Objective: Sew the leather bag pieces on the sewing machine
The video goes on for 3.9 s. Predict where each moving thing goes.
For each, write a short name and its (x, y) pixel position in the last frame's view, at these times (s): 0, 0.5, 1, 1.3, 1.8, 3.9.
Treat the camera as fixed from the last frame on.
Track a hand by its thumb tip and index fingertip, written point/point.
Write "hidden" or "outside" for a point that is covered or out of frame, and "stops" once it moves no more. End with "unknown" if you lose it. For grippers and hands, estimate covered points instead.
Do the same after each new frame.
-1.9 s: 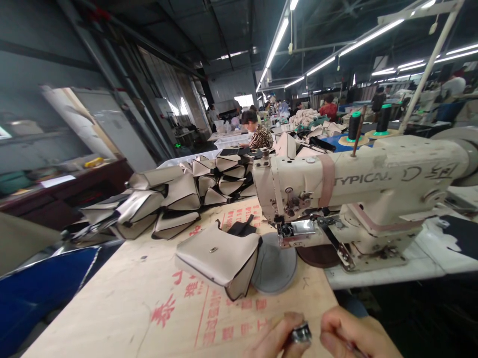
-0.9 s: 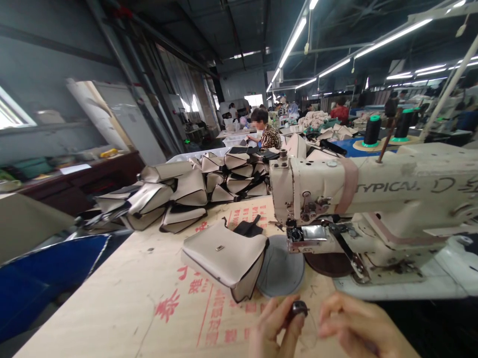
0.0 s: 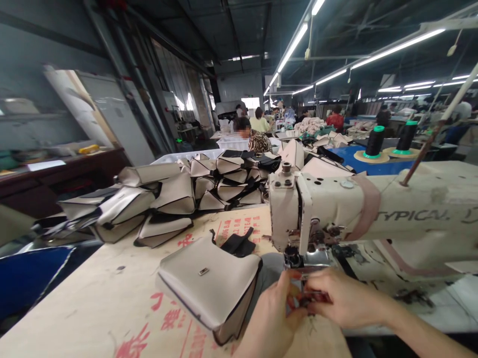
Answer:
small metal bobbin case: (302, 295) (297, 266) hidden hidden hidden hidden
pink thread snips: (317, 296) (315, 261) (305, 260) (306, 261) hidden hidden
left hand: (300, 312)/(303, 281) (296, 279)/(299, 286) (292, 281)/(301, 275) (289, 285)/(299, 267) (288, 282)/(291, 282) (278, 267)/(279, 275)
right hand: (313, 306)/(319, 308) (302, 266)/(303, 267) (300, 257)/(300, 264) (301, 257)/(303, 263) (306, 268)/(292, 260) unknown

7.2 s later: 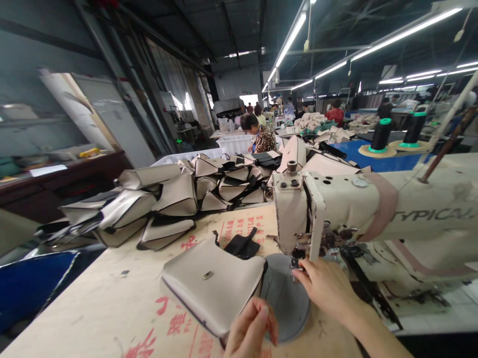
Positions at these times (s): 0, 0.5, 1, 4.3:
pink thread snips: (310, 279) (314, 283) (343, 299) (381, 267)
left hand: (264, 305)/(268, 319) (274, 279)/(274, 270) (288, 276)/(290, 286) (260, 313)/(265, 297)
right hand: (301, 272)/(303, 269) (302, 280)/(307, 280) (331, 295)/(333, 291) (372, 327)/(362, 304)

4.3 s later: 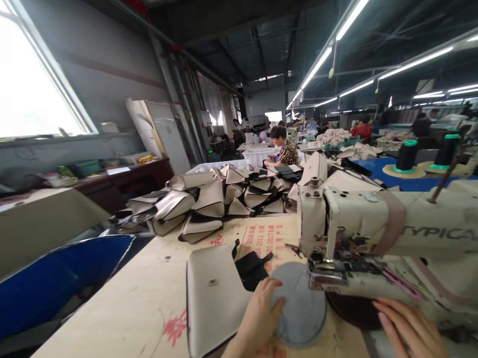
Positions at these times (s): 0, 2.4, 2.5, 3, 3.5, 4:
beige leather bag with black lining: (220, 296) outside outside outside outside (318, 337)
right hand: (386, 332)/(378, 311) (336, 353)/(314, 314) (340, 354)/(316, 316) outside/(328, 314) outside/(333, 333) (328, 305)/(318, 303)

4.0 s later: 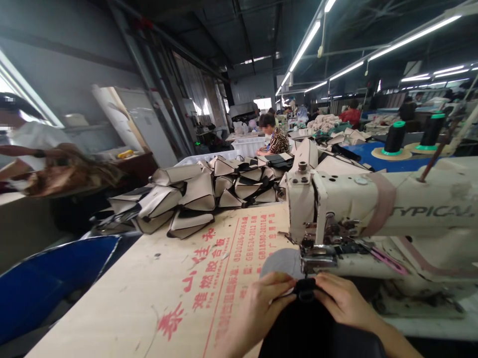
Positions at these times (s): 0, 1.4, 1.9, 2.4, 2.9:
beige leather bag with black lining: (306, 326) (303, 312) (304, 311) (309, 309) (303, 315)
left hand: (292, 295)/(302, 287) (297, 294)/(300, 296) (291, 285)/(301, 287) (295, 279)/(300, 280) (276, 277)/(283, 278)
right hand: (317, 292)/(307, 290) (324, 299)/(304, 282) (315, 291)/(300, 281) (312, 283)/(301, 281) (309, 273)/(304, 279)

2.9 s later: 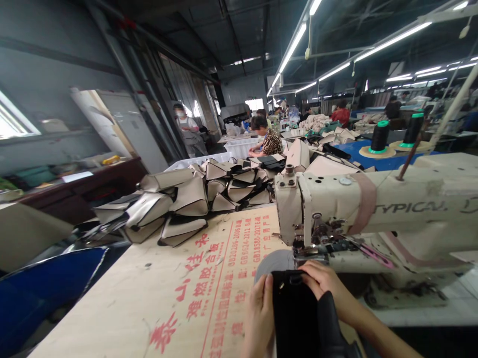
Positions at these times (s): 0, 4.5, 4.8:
beige leather bag with black lining: (297, 318) (258, 305) (259, 306)
left hand: (270, 282)/(277, 282) (290, 254)/(280, 272) (289, 256)/(281, 273)

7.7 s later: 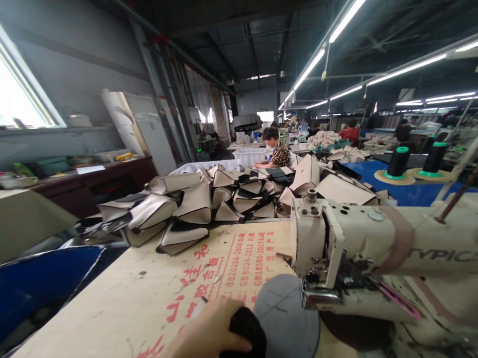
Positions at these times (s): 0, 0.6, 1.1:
beige leather bag with black lining: (235, 340) (243, 343) outside
left hand: (247, 349)/(247, 325) (275, 345)/(271, 315) outside

